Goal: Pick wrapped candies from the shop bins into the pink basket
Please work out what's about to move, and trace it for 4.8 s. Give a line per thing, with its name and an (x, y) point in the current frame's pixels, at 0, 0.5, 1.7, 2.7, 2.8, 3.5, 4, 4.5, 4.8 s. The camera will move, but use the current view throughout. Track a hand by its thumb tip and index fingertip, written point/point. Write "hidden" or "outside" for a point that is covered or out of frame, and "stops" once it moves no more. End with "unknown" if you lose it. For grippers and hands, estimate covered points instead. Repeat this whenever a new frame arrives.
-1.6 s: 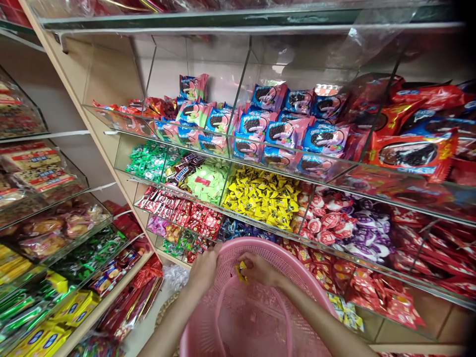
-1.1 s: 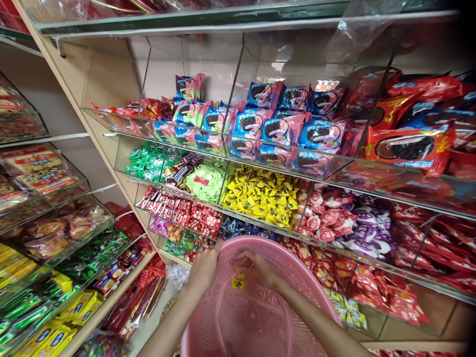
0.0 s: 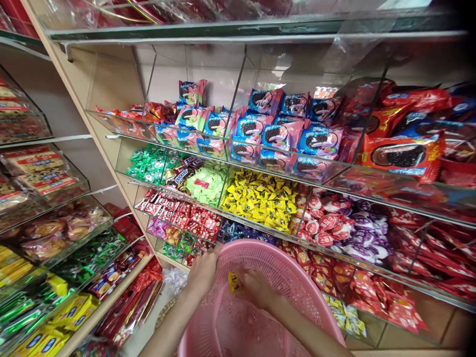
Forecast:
pink plastic basket: (254, 308) (256, 300) (255, 299) (253, 308) (252, 309) (253, 305) (257, 300) stops
right hand: (237, 292)/(237, 285) (248, 204)/(250, 199) (248, 206)/(250, 204) (240, 278)/(240, 273) (240, 279)/(239, 273) unknown

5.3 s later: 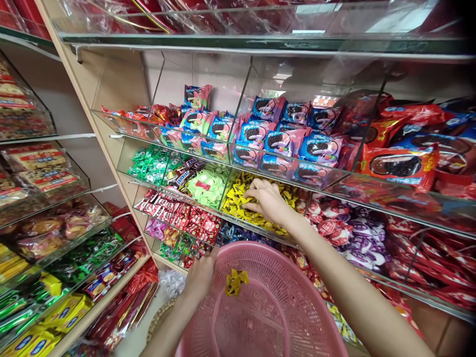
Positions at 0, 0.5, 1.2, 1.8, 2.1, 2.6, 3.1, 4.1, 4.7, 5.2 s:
pink plastic basket: (256, 307) (251, 310) (252, 312) (251, 308) (252, 306) (253, 303) (251, 295) (253, 298) (254, 307) (253, 312)
handful of yellow wrapped candies: (251, 201) (245, 277) (241, 281) (241, 282) (238, 278) hidden hidden hidden hidden hidden
handful of yellow wrapped candies: hidden hidden hidden hidden hidden hidden hidden hidden (240, 206) (238, 274)
right hand: (244, 205)/(243, 201) (244, 283)/(241, 280) (245, 290)/(244, 280) (242, 274)/(248, 275) (234, 265)/(242, 272) (236, 223)/(239, 229) (234, 201)/(235, 196) (233, 206)/(243, 206) (230, 210)/(238, 212) (240, 278)/(239, 277)

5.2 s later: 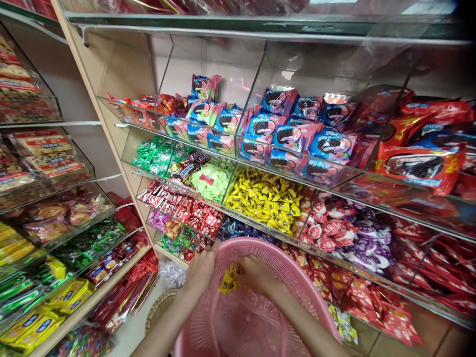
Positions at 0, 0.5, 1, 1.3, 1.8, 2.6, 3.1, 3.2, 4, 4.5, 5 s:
handful of yellow wrapped candies: hidden hidden hidden hidden hidden hidden hidden (272, 209) (233, 268) (243, 264) (241, 269)
right hand: (240, 273)/(239, 272) (236, 280)/(234, 279) (235, 267)/(235, 264) (235, 272)/(231, 267) (263, 220)/(257, 217) (266, 217)/(259, 209) (269, 213)/(264, 206) (269, 213)/(263, 206) (237, 268)/(232, 268) (243, 268)/(235, 264) (239, 277)/(231, 268)

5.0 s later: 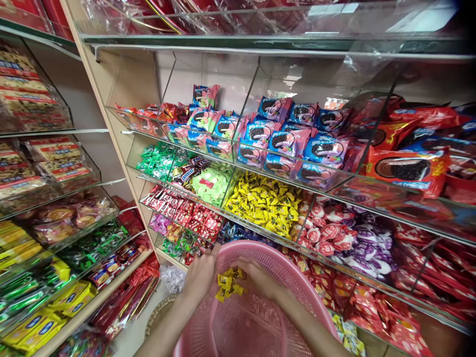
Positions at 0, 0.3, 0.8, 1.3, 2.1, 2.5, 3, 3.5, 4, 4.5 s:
pink plastic basket: (251, 307) (252, 304) (254, 303) (254, 304) (251, 305) (252, 309) (249, 304) (247, 312) (233, 305) (228, 301)
handful of yellow wrapped candies: hidden hidden hidden (263, 221) (237, 271) (238, 271) hidden hidden hidden hidden
left hand: (215, 259)/(220, 245) (212, 260)/(219, 245) (211, 260)/(218, 244) (212, 260)/(217, 244) (213, 259)/(219, 245) (215, 259)/(220, 246) (214, 258)/(220, 245) (220, 261)/(226, 248) (218, 258)/(213, 260) unknown
right hand: (237, 280)/(229, 272) (243, 255)/(235, 249) (263, 223)/(255, 217) (261, 217)/(258, 220) (238, 269)/(237, 272) (242, 271)/(241, 272) (245, 263)/(239, 254) (304, 291)/(296, 284) (284, 292)/(280, 281) (279, 299)/(276, 291)

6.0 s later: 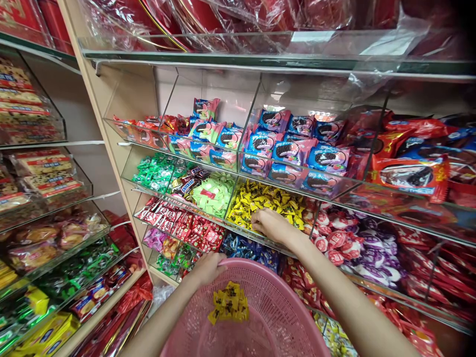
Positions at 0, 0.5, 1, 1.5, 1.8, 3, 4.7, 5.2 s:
pink plastic basket: (244, 315) (244, 319) (245, 326) (238, 331) (239, 333) (240, 316) outside outside
handful of yellow wrapped candies: hidden (256, 222) (267, 225) (230, 284) (229, 288) hidden hidden hidden
left hand: (226, 268)/(226, 268) (227, 268)/(224, 268) (227, 268)/(226, 267) (227, 267)/(226, 266) (227, 269)/(226, 268) (227, 270)/(226, 270) outside/(200, 337) (202, 299)/(197, 286)
right hand: (256, 224)/(257, 230) (256, 222)/(258, 231) (257, 222)/(253, 224) (234, 279)/(234, 287) (236, 283)/(235, 289) (238, 283)/(247, 293) unknown

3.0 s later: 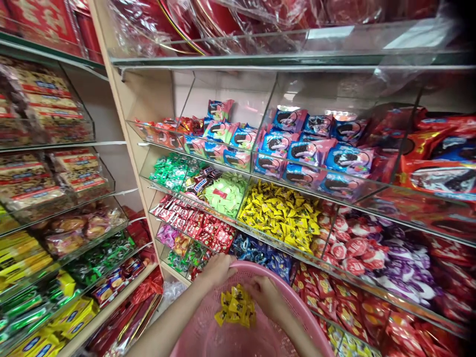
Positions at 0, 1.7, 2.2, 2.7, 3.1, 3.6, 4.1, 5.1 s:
pink plastic basket: (249, 316) outside outside (259, 338) (263, 329) (254, 321) (245, 323) (250, 335)
handful of yellow wrapped candies: hidden hidden hidden hidden hidden hidden (254, 212) (242, 281)
left hand: (237, 270)/(235, 269) outside/(210, 333) (213, 296)/(207, 283) (249, 281)/(239, 281) (257, 280)/(247, 278) (249, 272)/(240, 273) (234, 266)/(224, 269) (240, 263)/(232, 266)

